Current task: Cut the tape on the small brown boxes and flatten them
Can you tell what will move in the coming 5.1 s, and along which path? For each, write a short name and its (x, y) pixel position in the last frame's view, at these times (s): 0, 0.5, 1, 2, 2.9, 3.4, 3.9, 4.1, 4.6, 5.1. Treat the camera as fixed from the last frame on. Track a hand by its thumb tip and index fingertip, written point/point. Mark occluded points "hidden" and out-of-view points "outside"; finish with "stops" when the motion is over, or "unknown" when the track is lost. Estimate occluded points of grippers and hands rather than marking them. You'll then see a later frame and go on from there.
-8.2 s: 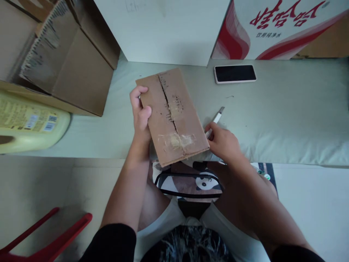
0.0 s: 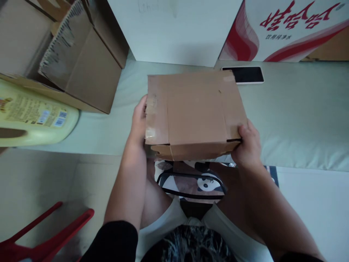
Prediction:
small brown taped box: (195, 113) (184, 122) (195, 138) (169, 85) outside (339, 41) stops
brown box with torn flaps: (65, 62) (65, 62) (65, 62) (65, 62) (65, 62) (65, 62) (65, 62) (65, 62) (71, 71) (140, 70)
right hand: (239, 125)/(232, 126) (236, 133)/(226, 130) (238, 134)/(227, 134) (238, 121)/(241, 115) (338, 168)/(343, 169) unknown

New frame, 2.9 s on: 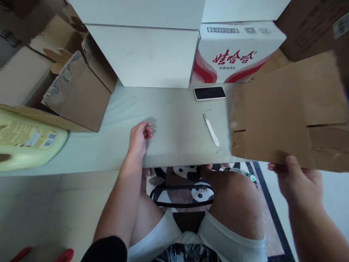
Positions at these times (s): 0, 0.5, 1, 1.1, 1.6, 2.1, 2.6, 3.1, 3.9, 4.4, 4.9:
small brown taped box: (289, 116) (249, 75) stops
brown box with torn flaps: (60, 91) (60, 91) (60, 91) (60, 91) (65, 99) (128, 95) (178, 119) (177, 132) (176, 132) (155, 130) (181, 112)
left hand: (145, 123)/(150, 125) (147, 123)/(150, 129) (131, 122)/(123, 137) (127, 123)/(118, 139) (118, 125)/(109, 136) (54, 149)/(68, 157) (96, 121)/(106, 122) (128, 106)/(140, 113) (156, 122)/(165, 116) unknown

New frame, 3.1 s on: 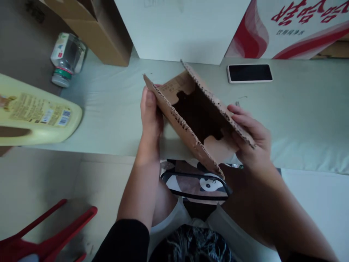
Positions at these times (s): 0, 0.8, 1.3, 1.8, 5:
brown box with torn flaps: (197, 120) (197, 121) (173, 115) (206, 96) hidden
left hand: (148, 81)/(160, 93) (184, 106)/(195, 100) unknown
right hand: (230, 133)/(226, 118) (238, 150)/(227, 123) (238, 137)/(212, 124) (231, 158)/(227, 119) (252, 132)/(244, 125)

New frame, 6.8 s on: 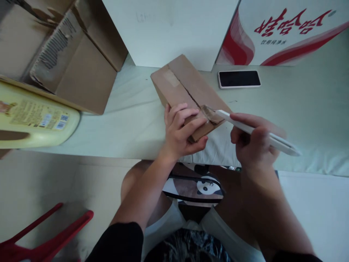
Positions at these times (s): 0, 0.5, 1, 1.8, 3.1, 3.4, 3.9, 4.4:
small brown taped box: (188, 95) (189, 95) (189, 95) (189, 95) (170, 89) (158, 88) (167, 86) (189, 87)
white utility knife: (254, 131) (261, 124) (256, 139) (249, 145) (258, 115) (222, 121) (224, 121) (225, 121)
left hand: (208, 139)/(204, 121) (206, 140)/(205, 122) (206, 142)/(204, 123) (209, 141)/(201, 122) (177, 134)/(173, 116) (133, 114)/(144, 114) (142, 105)/(142, 106) (154, 108)/(153, 108)
right hand: (260, 125)/(227, 120) (242, 115)/(232, 112) (228, 126)/(224, 122) (225, 128)/(216, 128) (243, 113)/(241, 106) (218, 126)/(222, 117) (210, 124)/(207, 117) (213, 122)/(213, 112)

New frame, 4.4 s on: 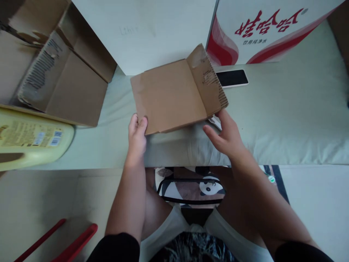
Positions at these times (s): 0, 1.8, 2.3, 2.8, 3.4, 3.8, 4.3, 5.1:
small brown taped box: (177, 93) (175, 116) (163, 108) (184, 141) (171, 96) (176, 103) (331, 88) hidden
right hand: (204, 125)/(204, 115) (220, 121)/(224, 130) (224, 117)/(211, 120) (214, 121)/(208, 114) (257, 99)/(244, 89) (216, 120)/(221, 127) (327, 151)/(335, 155) (281, 114)/(283, 113)

